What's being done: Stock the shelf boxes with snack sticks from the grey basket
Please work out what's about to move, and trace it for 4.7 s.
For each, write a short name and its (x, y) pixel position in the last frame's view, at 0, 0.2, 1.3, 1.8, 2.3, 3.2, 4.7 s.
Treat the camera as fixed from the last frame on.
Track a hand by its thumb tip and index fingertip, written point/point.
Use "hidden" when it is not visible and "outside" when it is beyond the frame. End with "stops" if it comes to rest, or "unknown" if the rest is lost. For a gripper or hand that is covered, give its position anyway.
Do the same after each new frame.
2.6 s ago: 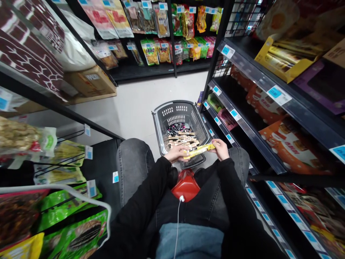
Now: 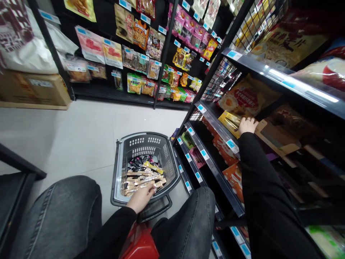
yellow snack stick: (237, 119) (239, 118) (166, 188) (165, 188) (164, 189) (170, 201) (175, 202)
left hand: (154, 189)/(156, 190) (155, 189)/(156, 190) (160, 188)/(159, 184) (158, 185)/(157, 185) (156, 183)/(152, 179) (166, 215)/(172, 205) (175, 207)/(175, 209)
right hand: (244, 121)/(243, 121) (247, 117)/(246, 117) (180, 190)/(181, 185) (181, 187)/(180, 186) (181, 187)/(180, 187) (176, 191)/(180, 180) (186, 181)/(182, 182)

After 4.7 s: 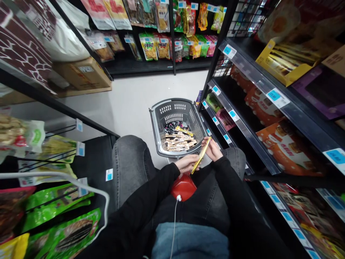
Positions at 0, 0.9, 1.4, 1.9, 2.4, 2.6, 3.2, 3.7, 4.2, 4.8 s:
yellow snack stick: (201, 155) (199, 150) (193, 140) (177, 135) stops
yellow snack stick: hidden hidden hidden hidden hidden (284, 55) (285, 47) (224, 110) (199, 150) (200, 150)
left hand: (201, 158)/(201, 160) (194, 155)/(191, 157) (182, 140)/(179, 145) (176, 136)/(175, 140) (182, 139)/(180, 143) (183, 139)/(182, 142) (183, 140)/(183, 142) (183, 139)/(186, 137) (192, 155)/(190, 149) (191, 149)/(190, 149)
right hand: (209, 139)/(206, 139) (206, 141)/(209, 141) (209, 138)/(211, 139) (226, 107)/(225, 105) (287, 66)/(288, 67) (286, 69)/(290, 66) (303, 46)/(302, 47) (247, 107)/(243, 112) (207, 153)/(206, 149) (206, 147)/(207, 148)

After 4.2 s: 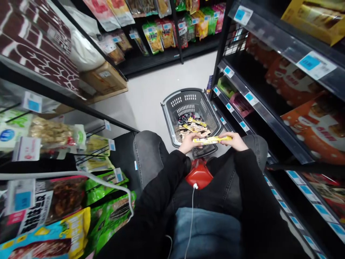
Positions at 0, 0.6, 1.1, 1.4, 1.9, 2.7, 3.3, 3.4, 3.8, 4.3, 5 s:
yellow snack stick: (212, 140) (212, 139) (212, 141) (211, 140) (212, 140) (212, 139) (208, 148) (208, 148) (213, 149) (214, 145) (220, 139)
left hand: (204, 145)/(202, 139) (203, 139)/(202, 138) (205, 142)/(203, 140) (204, 139)/(201, 140) (204, 139)/(202, 139) (204, 139)/(203, 139) (210, 145)/(209, 149) (209, 145)/(208, 149) (211, 158)/(215, 149) (208, 159)/(215, 144) (212, 156)/(216, 145)
right hand: (220, 142)/(219, 138) (219, 136)/(220, 137) (221, 135)/(226, 132) (224, 134)/(225, 134) (225, 129)/(226, 135) (226, 130)/(225, 131) (213, 136)/(215, 130) (211, 138)/(213, 132) (218, 132)/(217, 134) (217, 137)/(219, 132) (223, 130)/(225, 130)

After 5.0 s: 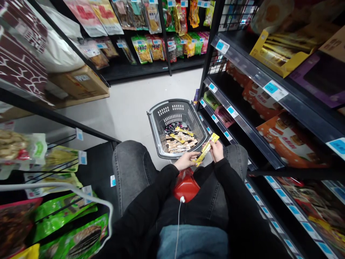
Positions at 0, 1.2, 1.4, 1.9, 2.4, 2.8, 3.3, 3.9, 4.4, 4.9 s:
yellow snack stick: (206, 150) (192, 139) (177, 145) stops
yellow snack stick: hidden hidden hidden hidden (278, 41) (283, 29) (192, 136) (194, 144) stops
left hand: (200, 166)/(203, 155) (176, 141)/(175, 137) (178, 147)/(176, 139) (188, 154)/(190, 152) (187, 155)/(189, 153) (187, 155)/(190, 153) (172, 137)/(181, 134) (186, 149)/(184, 143) (185, 145)/(184, 143) (185, 144)/(183, 142)
right hand: (209, 141)/(211, 141) (205, 136)/(205, 138) (200, 134)/(202, 137) (267, 65)/(264, 63) (274, 55)/(277, 52) (292, 32)/(294, 31) (203, 140)/(201, 141) (204, 144)/(204, 140) (207, 143)/(207, 141) (208, 141)/(209, 139)

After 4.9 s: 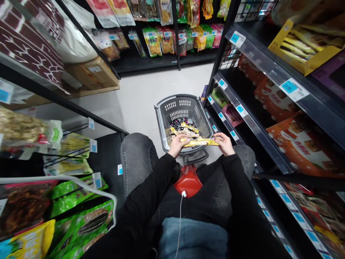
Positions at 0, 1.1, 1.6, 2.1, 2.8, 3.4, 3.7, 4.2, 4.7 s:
yellow snack stick: (199, 142) (199, 160) (205, 154) (206, 155) (180, 138) (186, 138) stops
yellow snack stick: hidden hidden hidden hidden hidden hidden (319, 17) (204, 133) (203, 143)
left hand: (191, 141)/(188, 138) (201, 163)/(204, 154) (199, 170)/(203, 162) (198, 171)/(205, 163) (182, 137)/(182, 135) (189, 143)/(191, 143) (190, 144)/(192, 144) (180, 131)/(190, 130) (195, 145)/(195, 140)
right hand: (214, 139)/(215, 137) (204, 143)/(205, 144) (208, 140)/(210, 138) (211, 136)/(210, 139) (220, 113)/(217, 114) unknown

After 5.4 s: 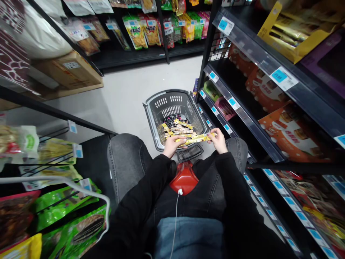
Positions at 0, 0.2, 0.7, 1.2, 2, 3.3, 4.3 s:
yellow snack stick: (196, 139) (195, 139) (198, 145) (201, 148) (180, 134) (167, 139) hidden
yellow snack stick: hidden hidden hidden hidden hidden outside (193, 142)
left hand: (187, 140)/(187, 138) (189, 142)/(188, 138) (195, 155)/(193, 153) (195, 161)/(197, 155) (170, 134)/(165, 130) (181, 139)/(183, 138) (186, 141)/(186, 138)
right hand: (208, 134)/(210, 133) (209, 132)/(210, 131) (196, 141)/(199, 138) (206, 132)/(207, 136) (195, 127)/(197, 131) outside/(315, 0) (205, 143)/(202, 139)

